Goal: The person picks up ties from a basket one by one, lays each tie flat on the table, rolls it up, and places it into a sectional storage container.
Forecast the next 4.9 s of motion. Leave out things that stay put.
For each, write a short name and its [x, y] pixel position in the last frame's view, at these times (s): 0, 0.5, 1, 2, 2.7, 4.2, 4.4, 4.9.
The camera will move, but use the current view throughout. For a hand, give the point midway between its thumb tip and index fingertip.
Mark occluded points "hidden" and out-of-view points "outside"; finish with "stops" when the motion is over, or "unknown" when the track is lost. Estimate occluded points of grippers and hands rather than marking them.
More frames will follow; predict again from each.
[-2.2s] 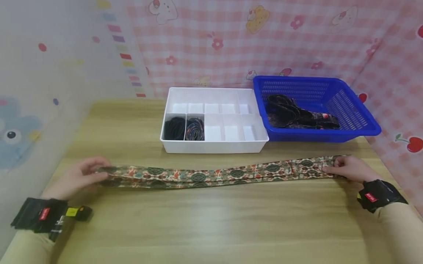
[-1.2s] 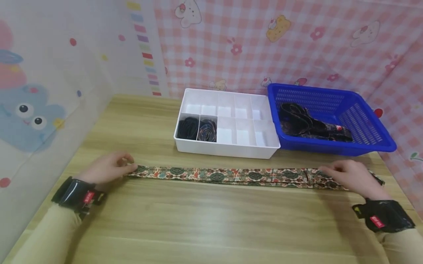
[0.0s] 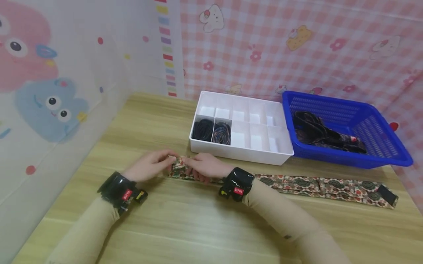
beige, green and red patterned tie: [284, 184] [287, 184] [287, 184] [298, 185] [298, 184] [313, 185] [312, 185] [286, 181]
left hand: [178, 157] [183, 166] [178, 165] [211, 163] [202, 172] [239, 176] [234, 176] [198, 177]
right hand: [185, 168] [189, 173] [191, 182] [213, 173] [217, 175] [244, 176] [241, 177] [219, 176]

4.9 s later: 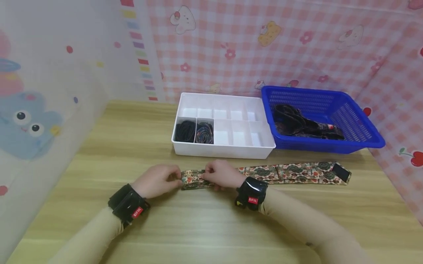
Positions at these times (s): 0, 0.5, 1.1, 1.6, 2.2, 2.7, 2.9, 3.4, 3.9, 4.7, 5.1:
beige, green and red patterned tie: [271, 174] [274, 173] [286, 172] [281, 173] [255, 176] [266, 175] [236, 174] [261, 173] [246, 172] [246, 173] [256, 168]
left hand: [183, 179] [198, 166] [225, 181] [208, 174] [182, 166] [211, 172] [221, 180] [219, 180] [194, 169] [236, 179] [243, 182]
right hand: [205, 176] [214, 168] [233, 173] [233, 172] [204, 172] [226, 166] [234, 168] [231, 178] [217, 178] [249, 166] [248, 173]

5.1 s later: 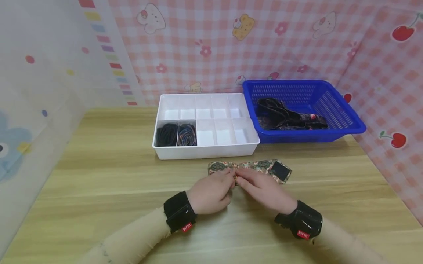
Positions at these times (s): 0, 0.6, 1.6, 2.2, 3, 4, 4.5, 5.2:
beige, green and red patterned tie: [241, 166] [222, 174] [219, 166] [229, 174] [216, 169] [206, 178] [202, 176] [206, 173]
left hand: [230, 182] [185, 175] [224, 175] [228, 166] [212, 159] [213, 169] [209, 175] [209, 171]
right hand: [233, 172] [217, 180] [231, 170] [228, 162] [219, 168] [214, 180] [205, 185] [229, 157]

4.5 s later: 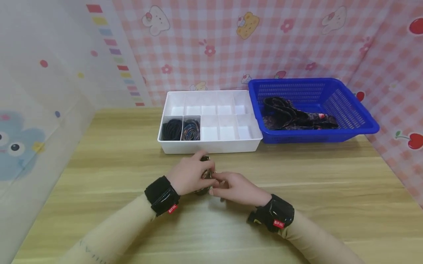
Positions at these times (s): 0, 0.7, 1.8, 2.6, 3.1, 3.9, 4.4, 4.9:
beige, green and red patterned tie: [206, 176] [209, 173] [215, 114] [214, 127] [212, 129] [214, 128] [209, 131] [209, 131]
left hand: [213, 175] [212, 171] [214, 115] [214, 126] [210, 123] [223, 122] [205, 141] [195, 146]
right hand: [208, 185] [233, 157] [241, 151] [241, 152] [240, 154] [240, 155] [240, 154] [251, 138]

